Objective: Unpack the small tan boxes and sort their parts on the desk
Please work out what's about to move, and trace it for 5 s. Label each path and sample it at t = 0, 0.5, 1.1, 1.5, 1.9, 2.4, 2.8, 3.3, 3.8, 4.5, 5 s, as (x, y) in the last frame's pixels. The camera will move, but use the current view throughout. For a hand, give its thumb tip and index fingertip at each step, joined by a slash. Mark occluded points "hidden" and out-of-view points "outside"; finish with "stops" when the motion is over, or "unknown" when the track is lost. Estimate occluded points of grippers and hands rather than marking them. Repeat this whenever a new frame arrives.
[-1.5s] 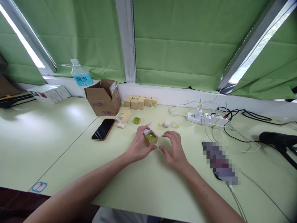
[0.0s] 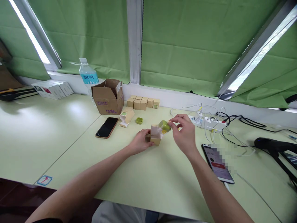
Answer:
small tan box with green label: (155, 136) (156, 136) (156, 132) (167, 133) (164, 134) (166, 135) (163, 137) (166, 134) (166, 133) (164, 132) (163, 132)
green plastic base: (165, 126) (173, 136) stops
clear plastic cover: (162, 130) (171, 139) (173, 140) stops
left hand: (154, 144)/(153, 133) (154, 143)/(154, 134) (153, 138)/(153, 128) (154, 135)/(155, 125) (158, 137)/(160, 130) (159, 138)/(161, 132) (156, 149)/(159, 134) (158, 138)/(161, 131) (160, 139)/(160, 131) (153, 138)/(156, 136) (161, 142)/(161, 147)
right hand: (170, 122)/(168, 123) (176, 134)/(173, 135) (149, 140)/(159, 131) (170, 135)/(163, 128) (167, 139)/(161, 131) (168, 141)/(164, 131) (168, 143)/(163, 131) (170, 139)/(163, 131) (170, 136)/(163, 131) (169, 133)/(164, 130) (168, 132)/(166, 132)

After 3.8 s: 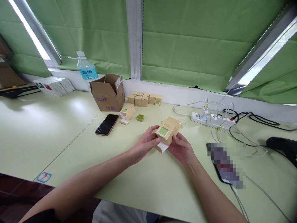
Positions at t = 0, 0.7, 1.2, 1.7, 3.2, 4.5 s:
small tan box with green label: (168, 131) (166, 129) (165, 130) (161, 135) (136, 112) (138, 113)
left hand: (162, 138)/(161, 128) (154, 136)/(158, 134) (162, 140)/(163, 145) (162, 137)/(154, 134) (134, 116)/(131, 120) (152, 134)/(151, 136)
right hand: (173, 135)/(165, 128) (171, 131)/(166, 128) (170, 130)/(168, 129) (164, 134)/(163, 132) (161, 136)/(156, 132) (179, 134)/(177, 127)

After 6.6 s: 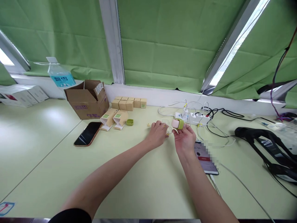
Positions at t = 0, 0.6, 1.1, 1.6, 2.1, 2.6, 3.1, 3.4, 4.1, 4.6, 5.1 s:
green plastic base: (180, 124) (147, 139) (139, 137) (140, 137) (142, 136) (140, 139) (142, 140) (137, 135) (138, 134) (139, 138) (141, 142)
pale pink rounded piece: (175, 123) (146, 144) (140, 139) (145, 137) (147, 138) (143, 141) (147, 138) (156, 129) (155, 128) hidden hidden
left hand: (167, 135)/(169, 129) (148, 148)/(148, 136) (146, 142)/(143, 139) (142, 142)/(143, 130) (140, 144)/(144, 131) (139, 140)/(143, 140) (146, 144)/(147, 138) (140, 139)/(139, 132) (140, 139)/(139, 131) (141, 143)/(142, 132) (142, 147)/(145, 136)
right hand: (181, 122)/(183, 126) (151, 133)/(150, 136) (145, 145)/(139, 136) (144, 140)/(147, 133) (144, 140)/(144, 134) (145, 144)/(139, 137) (147, 140)/(146, 136) (156, 131)/(157, 126) (158, 131)/(156, 128) (147, 136)/(143, 135) (145, 138)/(143, 140)

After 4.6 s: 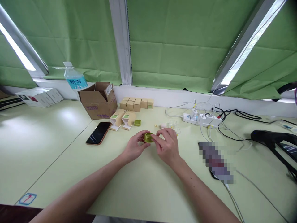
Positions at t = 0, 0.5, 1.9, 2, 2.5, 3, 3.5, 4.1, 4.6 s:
green plastic base: (148, 138) (150, 142) (143, 134) (143, 135) (144, 127) (145, 123) stops
small tan box with green label: (150, 104) (150, 104) (150, 104) (150, 104) (150, 104) (150, 104) (150, 104) (150, 104) (156, 116)
left hand: (150, 143)/(150, 133) (151, 148)/(153, 136) (144, 139)/(144, 131) (144, 140)/(144, 132) (144, 131)/(145, 123) (144, 126)/(145, 122) (147, 110)/(148, 103) (151, 108)/(153, 101) (149, 118)/(157, 112)
right hand: (156, 137)/(152, 136) (154, 139)/(151, 141) (159, 128)/(158, 132) (159, 128)/(158, 132) (153, 151)/(152, 155) (152, 152)/(152, 156) (152, 153)/(153, 157) (152, 152)/(154, 158) (163, 141)/(166, 131)

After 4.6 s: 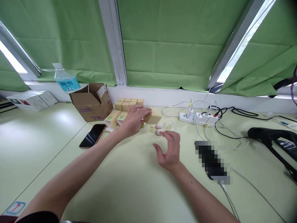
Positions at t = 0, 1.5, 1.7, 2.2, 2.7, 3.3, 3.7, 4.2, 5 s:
small tan box with green label: (149, 117) (145, 152) (145, 151) (146, 151) (144, 145) (146, 144) (145, 149) (140, 140) (142, 138)
green plastic base with clear cover: hidden hidden hidden hidden hidden (140, 146) (145, 150) (158, 144) (151, 147)
left hand: (143, 119)/(151, 112) (140, 154)/(142, 139) (140, 158)/(145, 137) (145, 156)/(147, 146) (143, 151)/(142, 140) (143, 150)/(147, 138) (142, 152)/(149, 142) (140, 146)/(139, 131) (142, 145)/(137, 133)
right hand: (156, 143)/(160, 132) (156, 146)/(152, 139) (153, 147)/(149, 141) (147, 150)/(147, 139) (162, 146)/(151, 143) (154, 144)/(150, 145) (152, 146)/(150, 148) (168, 136)/(166, 138) (145, 149)/(153, 134)

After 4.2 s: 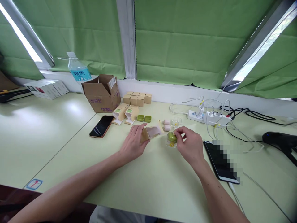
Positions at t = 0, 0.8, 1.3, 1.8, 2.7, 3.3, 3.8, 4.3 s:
small tan box with green label: (148, 134) (152, 132) (158, 134) (160, 132) (159, 132) (160, 130) (156, 133) (158, 139)
left hand: (147, 139)/(148, 125) (151, 138)/(148, 126) (153, 143)/(148, 125) (147, 147)/(157, 144) (152, 143)/(151, 129) (154, 144)/(153, 133) (153, 143)/(151, 131) (153, 141)/(152, 142)
right hand: (177, 132)/(175, 135) (155, 142)/(163, 128) (163, 139)/(162, 128) (162, 137)/(156, 132) (156, 142)/(156, 131) (160, 137)/(160, 131) (155, 142)/(156, 134) (158, 137)/(159, 135)

